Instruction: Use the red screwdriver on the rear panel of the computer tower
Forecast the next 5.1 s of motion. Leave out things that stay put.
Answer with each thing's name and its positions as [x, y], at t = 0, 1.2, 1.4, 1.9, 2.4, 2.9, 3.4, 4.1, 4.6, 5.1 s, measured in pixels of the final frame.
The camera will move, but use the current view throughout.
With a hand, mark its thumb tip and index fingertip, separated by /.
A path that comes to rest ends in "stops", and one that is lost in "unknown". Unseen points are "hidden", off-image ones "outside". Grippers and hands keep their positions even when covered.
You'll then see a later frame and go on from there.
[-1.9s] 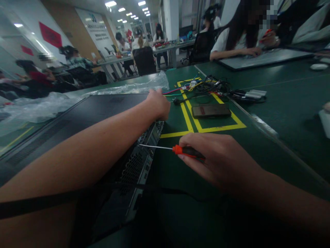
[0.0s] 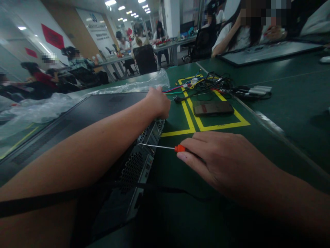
red and black screwdriver: [179, 149] [182, 148] [180, 152] [173, 155] [173, 156] stops
right hand: [181, 153]/[184, 155] [184, 152]/[179, 150] [182, 157]/[180, 149] [175, 159]/[172, 156] [174, 162]/[178, 158] [174, 163]/[176, 158] [177, 159]/[172, 158] [174, 164]/[175, 158] stops

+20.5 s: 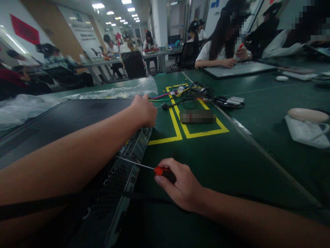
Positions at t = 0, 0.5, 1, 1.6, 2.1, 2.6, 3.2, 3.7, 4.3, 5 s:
left hand: [154, 121]/[150, 115] [155, 121]/[150, 115] [155, 120]/[150, 115] [155, 121]/[150, 115] [155, 121]/[151, 115] [155, 121]/[150, 114] [154, 121]/[150, 115] [156, 121]/[151, 114] [156, 116]/[156, 106] [156, 119]/[150, 112]

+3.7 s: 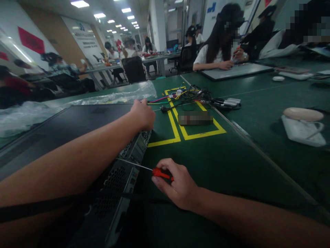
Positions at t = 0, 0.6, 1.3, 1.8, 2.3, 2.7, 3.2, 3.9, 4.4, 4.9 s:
left hand: [154, 124]/[149, 117] [154, 119]/[154, 109] [154, 122]/[148, 115] [155, 122]/[148, 117] [155, 124]/[152, 117] [155, 124]/[152, 118] [154, 124]/[150, 117] stops

